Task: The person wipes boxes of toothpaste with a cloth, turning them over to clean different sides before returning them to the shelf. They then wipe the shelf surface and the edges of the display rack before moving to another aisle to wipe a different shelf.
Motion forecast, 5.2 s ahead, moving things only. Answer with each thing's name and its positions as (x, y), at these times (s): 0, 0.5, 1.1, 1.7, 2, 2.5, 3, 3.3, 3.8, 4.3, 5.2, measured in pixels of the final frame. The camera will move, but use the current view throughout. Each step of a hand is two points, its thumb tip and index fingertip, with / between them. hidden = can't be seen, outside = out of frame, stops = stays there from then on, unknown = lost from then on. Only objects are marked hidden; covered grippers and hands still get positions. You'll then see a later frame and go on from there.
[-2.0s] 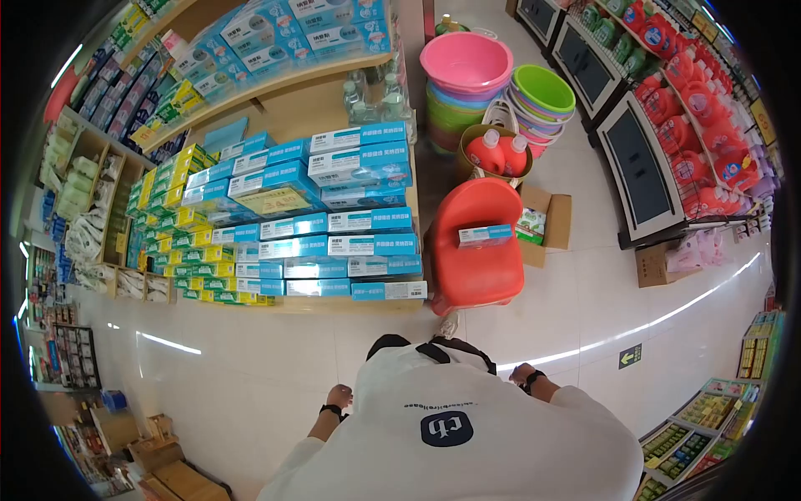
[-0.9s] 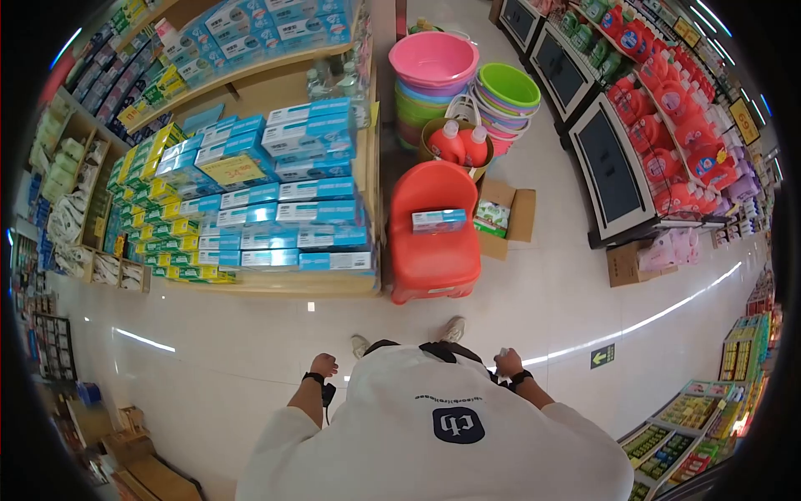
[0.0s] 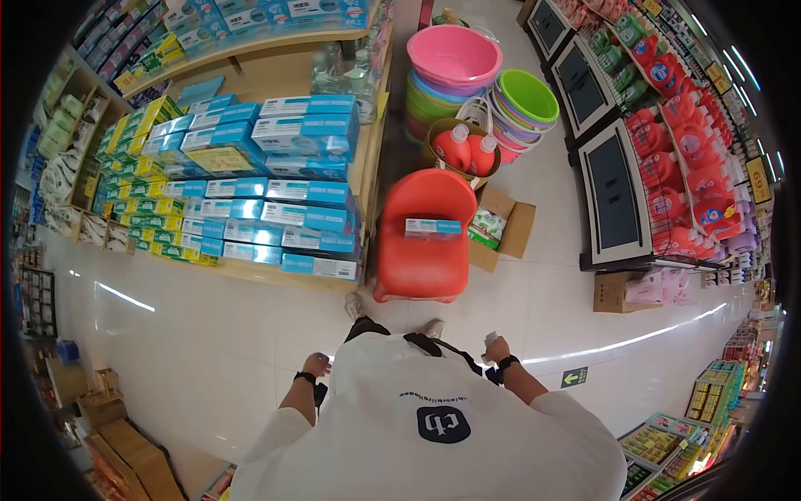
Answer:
white cleaning cloth: (491, 341) (463, 261) (367, 148) (354, 160) (354, 167) (437, 152) (344, 204) (373, 189) (421, 177) (444, 177) (355, 201)
blue and white toothpaste multipack: (304, 135) (304, 135) (306, 136) (314, 142) (315, 149) (364, 187) (408, 189) (399, 186) (385, 192) (379, 187) (410, 198)
left hand: (328, 358)/(329, 362) (264, 284)/(267, 285) (269, 163)/(253, 145) (281, 160)/(263, 138) (284, 166)/(261, 146) (341, 204)/(324, 182) (383, 207)/(367, 182) (379, 203)/(357, 180) (370, 203)/(348, 185) (362, 199)/(341, 179) (348, 181)/(378, 178)
right hand: (480, 353)/(494, 341) (452, 263)/(465, 251) (359, 156)/(372, 118) (347, 166)/(365, 124) (349, 175)/(365, 124) (425, 156)/(433, 125) (341, 205)/(327, 182) (374, 185)/(370, 158) (413, 186)/(405, 153) (428, 193)/(418, 167) (361, 208)/(341, 166)

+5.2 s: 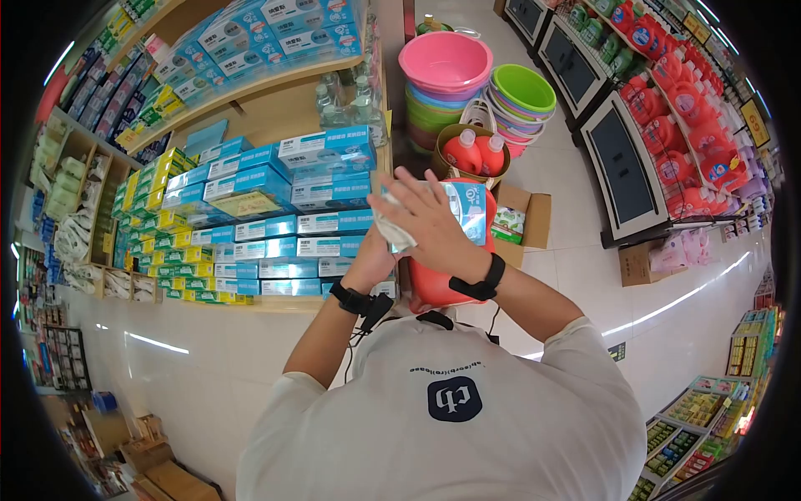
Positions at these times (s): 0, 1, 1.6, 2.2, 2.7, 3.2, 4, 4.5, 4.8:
white cleaning cloth: (393, 229) (413, 225) (424, 243) (458, 216) (467, 183) (443, 214) (412, 248) (439, 208) (453, 204)
blue and white toothpaste multipack: (438, 215) (426, 215) (420, 212) (412, 219) (415, 215) (422, 249) (438, 226) (415, 216) (414, 217)
left hand: (380, 209)/(406, 201) (377, 212)/(399, 202) (361, 207)/(393, 200) (354, 215)/(389, 208) (351, 210)/(386, 204) (390, 245)/(394, 211) (414, 243)/(394, 213) (400, 233)/(377, 211) (400, 237)/(378, 212)
right hand: (399, 234)/(375, 200) (412, 226)/(396, 193) (421, 247)/(399, 222) (455, 230)/(438, 197) (451, 188)/(455, 161) (440, 218)/(425, 226) (420, 247)/(398, 217) (438, 218)/(424, 183) (449, 214)/(435, 182)

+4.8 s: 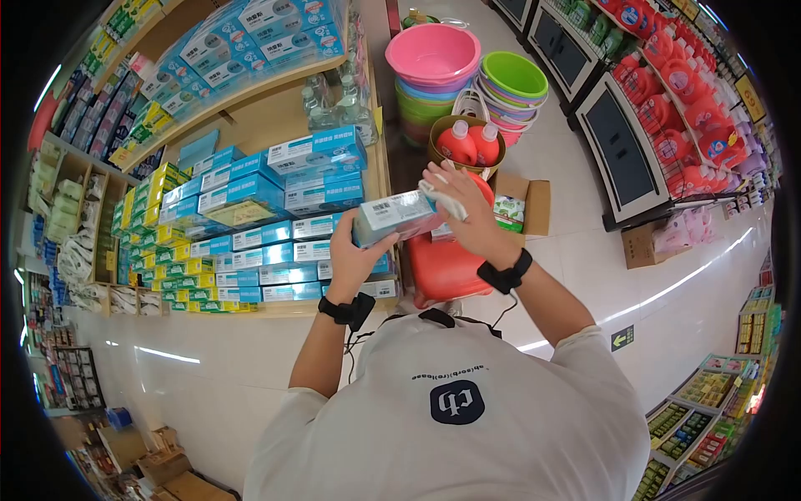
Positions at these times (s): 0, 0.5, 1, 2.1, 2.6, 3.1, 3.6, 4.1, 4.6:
white cleaning cloth: (444, 199) (475, 201) (403, 235) (440, 221) (467, 218) (463, 197) (392, 253) (429, 198) (470, 195)
blue and white toothpaste multipack: (405, 215) (410, 220) (435, 226) (405, 215) (389, 205) (399, 187) (426, 206) (413, 217) (383, 199)
left hand: (393, 236)/(369, 213) (389, 237)/(369, 208) (374, 212)/(399, 202) (346, 211)/(373, 201) (329, 212)/(357, 200) (383, 229)/(384, 200) (413, 249)/(402, 210) (418, 245)/(405, 202) (372, 219)/(359, 194)
right hand: (441, 210)/(424, 179) (461, 201)/(465, 174) (418, 235)/(394, 200) (446, 223)/(425, 193) (472, 234)/(450, 203) (444, 201)/(456, 170) (407, 256)/(369, 233) (435, 204)/(410, 175) (471, 184)/(465, 169)

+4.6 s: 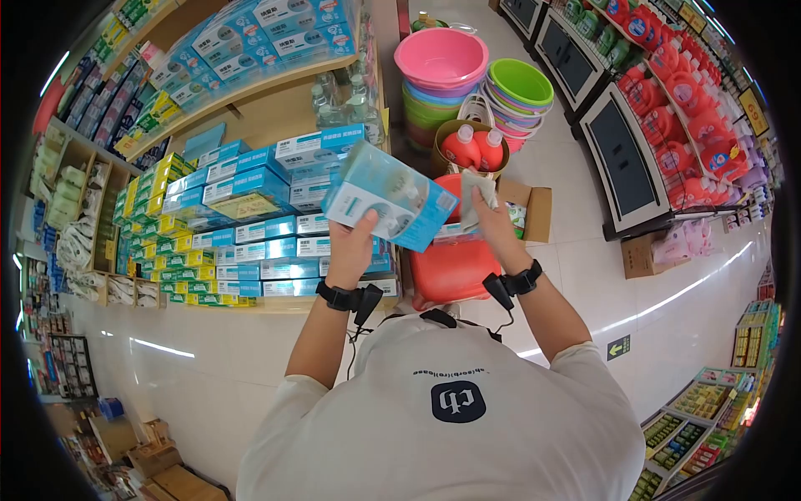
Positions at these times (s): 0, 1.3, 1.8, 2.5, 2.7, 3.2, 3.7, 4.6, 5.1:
white cleaning cloth: (476, 197) (438, 217) (457, 220) (459, 198) (437, 200) (378, 168) (372, 167) (379, 138) (373, 138)
blue and white toothpaste multipack: (390, 197) (417, 206) (388, 197) (387, 210) (363, 211) (318, 177) (314, 178) stops
left hand: (378, 216)/(367, 191) (430, 229)/(405, 202) (392, 220)/(403, 192) (353, 199)/(333, 170) (330, 209)/(306, 180) (294, 184)/(267, 170) (293, 191)/(267, 183) (280, 153)/(282, 131) (293, 162)/(292, 138)
right hand: (476, 186)/(471, 171) (432, 221)/(419, 186) (466, 177)/(441, 185) (433, 210)/(432, 186) (410, 223)/(412, 189) (360, 184)/(364, 152) (355, 182)/(360, 151) (374, 155)/(368, 118) (361, 156)/(356, 125)

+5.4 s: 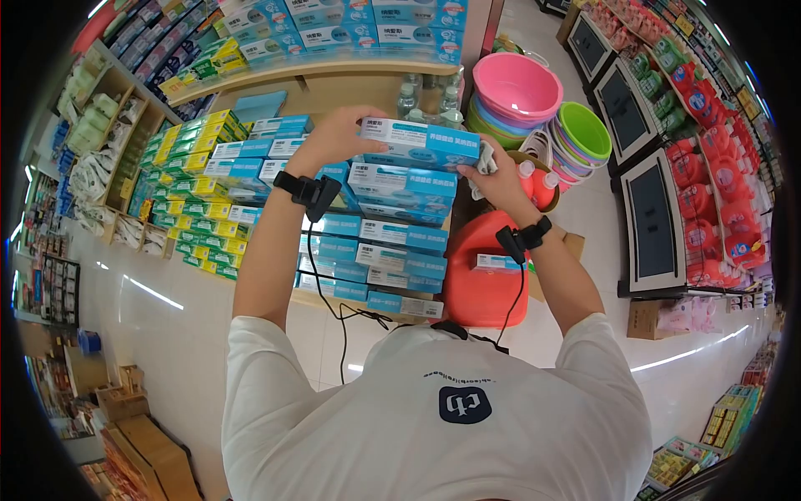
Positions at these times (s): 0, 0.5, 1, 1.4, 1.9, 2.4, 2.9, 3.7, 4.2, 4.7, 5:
white cleaning cloth: (484, 160) (542, 197) (515, 203) (495, 214) (481, 222) (467, 229) (463, 182) (480, 267) (500, 247) (514, 262) (509, 257)
blue and white toothpaste multipack: (402, 188) (402, 188) (402, 188) (402, 188) (406, 242) (406, 204) (402, 181) stops
blue and white toothpaste multipack: (419, 143) (447, 178) (439, 183) (389, 204) (328, 244) (354, 287) (382, 287) (444, 250) (495, 248) (492, 258) (469, 254)
left hand: (384, 150)/(386, 119) (417, 202)/(393, 149) (401, 207)/(378, 169) (360, 228)/(344, 203) (291, 268)/(286, 252) (317, 306)/(309, 276) (354, 299)/(346, 278) (427, 253)/(419, 242) (474, 250)/(466, 245) (471, 273)/(463, 260) (443, 270)/(438, 255)
right hand: (461, 168)/(470, 138) (507, 206)/(516, 162) (487, 209)/(500, 175) (470, 229)/(476, 191) (443, 277)/(426, 259) (448, 237)/(451, 206) (443, 195)/(443, 173) (473, 260)/(467, 236) (500, 257)/(503, 222) (502, 292)/(497, 268) (488, 282)/(480, 251)

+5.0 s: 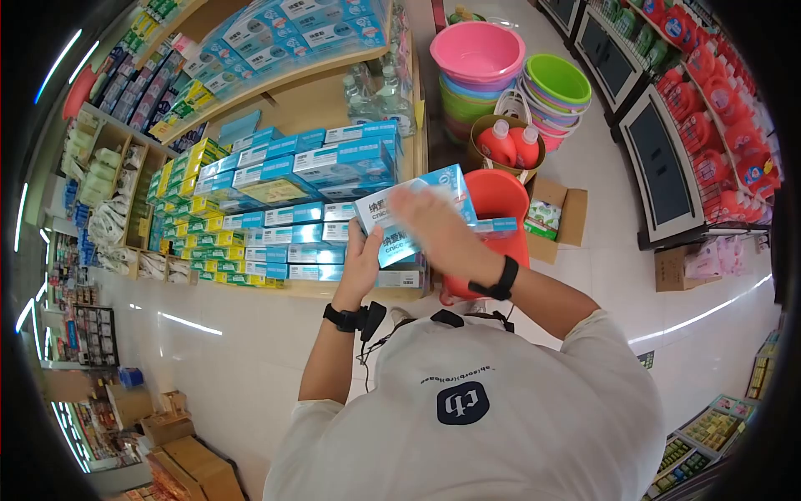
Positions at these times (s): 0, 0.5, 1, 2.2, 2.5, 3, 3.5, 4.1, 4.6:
white cleaning cloth: (429, 201) (420, 195) (417, 202) (440, 213) (442, 216) (392, 215) (399, 218) (441, 201) (457, 175)
blue and white toothpaste multipack: (416, 213) (374, 213) (383, 199) (370, 200) (364, 217) (379, 234) (376, 228) (362, 212) (376, 184)
left hand: (375, 228)/(374, 217) (337, 226)/(341, 215) (348, 213)/(353, 204) (339, 218)/(333, 194) (348, 231)/(328, 208) (393, 254)/(376, 218) (383, 248)/(367, 212) (326, 221)/(322, 203) (336, 220)/(302, 189)
right hand: (421, 232)/(397, 201) (398, 216)/(374, 188) (409, 226)/(378, 206) (415, 201)/(411, 192) (438, 215)/(426, 201) (405, 237)/(363, 217) (429, 224)/(379, 210) (442, 192)/(429, 174) (423, 198)/(437, 148)

